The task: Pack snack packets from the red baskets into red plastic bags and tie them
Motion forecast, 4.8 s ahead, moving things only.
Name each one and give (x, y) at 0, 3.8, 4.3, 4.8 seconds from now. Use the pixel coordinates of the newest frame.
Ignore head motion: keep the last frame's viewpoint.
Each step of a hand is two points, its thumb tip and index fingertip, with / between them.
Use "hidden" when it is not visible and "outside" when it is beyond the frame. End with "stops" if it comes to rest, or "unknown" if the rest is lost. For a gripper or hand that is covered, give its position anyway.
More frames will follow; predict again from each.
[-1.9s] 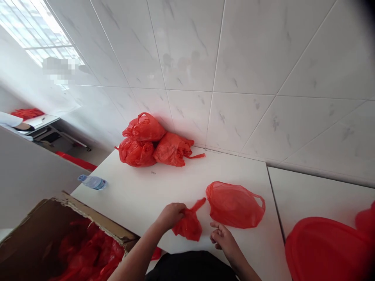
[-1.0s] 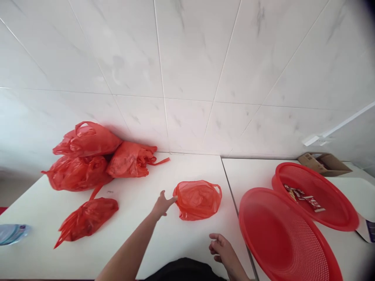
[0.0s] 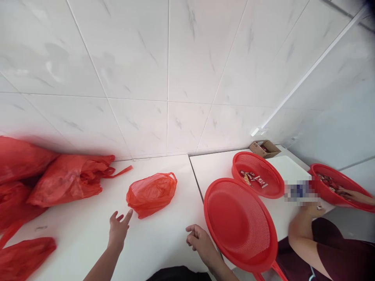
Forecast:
red and white snack packets: (260, 182) (260, 182) (260, 182) (231, 192)
left hand: (132, 212)/(118, 211) (139, 228)/(141, 223) (128, 236)/(129, 230) (127, 206)/(119, 206)
right hand: (190, 239)/(186, 233) (238, 216)/(246, 213) (200, 210)/(209, 195) unknown

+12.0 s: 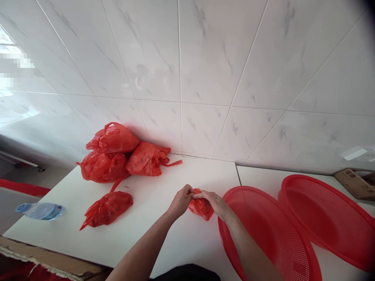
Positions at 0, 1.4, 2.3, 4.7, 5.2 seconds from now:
red plastic bag: (201, 206) (195, 209) (199, 209) (121, 206) (121, 206)
left hand: (191, 195)/(192, 196) (169, 220)/(170, 222) (186, 210)/(194, 202) (158, 150)/(159, 152) (162, 164)/(162, 163)
right hand: (202, 194)/(193, 198) (216, 194)/(210, 191) (205, 258)/(199, 245) unknown

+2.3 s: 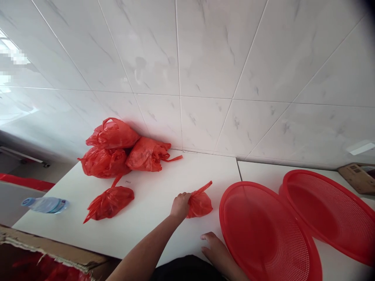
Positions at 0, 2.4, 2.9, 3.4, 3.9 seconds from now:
red plastic bag: (199, 204) (122, 201) stops
red bag stuffed with spare bags: (148, 155) (145, 151) (152, 158) stops
left hand: (186, 205)/(194, 197) (158, 146)/(159, 147) (162, 159)/(162, 159) (159, 174)/(159, 167) (154, 163)/(154, 150)

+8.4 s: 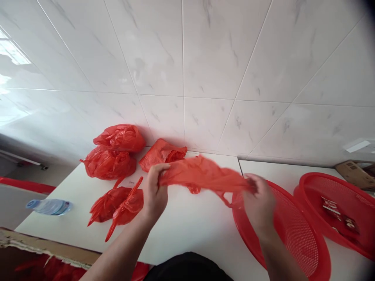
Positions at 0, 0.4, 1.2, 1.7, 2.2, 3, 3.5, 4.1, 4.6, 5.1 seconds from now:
red plastic basket: (282, 232) (282, 232) (282, 232) (282, 232) (282, 232) (282, 232) (282, 232) (272, 208) (266, 182) (265, 182)
empty red plastic bag: (204, 175) (201, 212) (199, 219) (196, 215) (200, 214) (206, 207) stops
left hand: (166, 180)/(171, 172) (171, 204)/(172, 209) (164, 202)/(165, 197) (171, 202)/(170, 201) (184, 211)/(184, 204) (200, 182)/(204, 179) (196, 177)/(197, 171) (186, 211)/(181, 198) (189, 211)/(182, 201) (201, 201)/(200, 191)
right hand: (242, 189)/(241, 180) (232, 200)/(228, 198) (230, 203)/(229, 204) (209, 212)/(205, 213) (202, 220)/(200, 202) (208, 205)/(209, 194) (212, 227)/(212, 220) (256, 227)/(253, 230) (254, 204)/(254, 205) (340, 225)/(332, 229)

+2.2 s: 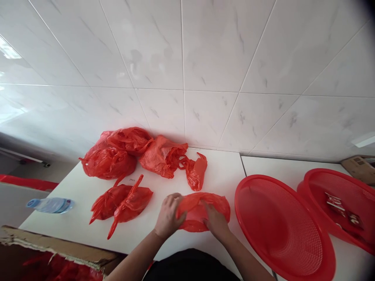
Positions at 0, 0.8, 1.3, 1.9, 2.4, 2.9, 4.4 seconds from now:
red plastic basket: (284, 229) (284, 229) (284, 229) (276, 207) (270, 179) stops
empty red plastic bag: (202, 212) (208, 205) stops
crumpled red plastic bag: (196, 172) (198, 164) stops
left hand: (185, 210)/(186, 202) (202, 179)/(206, 177) (198, 174)/(198, 168) (188, 209)/(182, 196) (190, 209)/(184, 198) (203, 200)/(201, 189) (261, 192)/(255, 186)
right hand: (204, 218)/(201, 199) (210, 203)/(211, 192) (214, 225)/(213, 217) (259, 225)/(256, 228) (257, 202)/(257, 203) (347, 224)/(338, 227) unknown

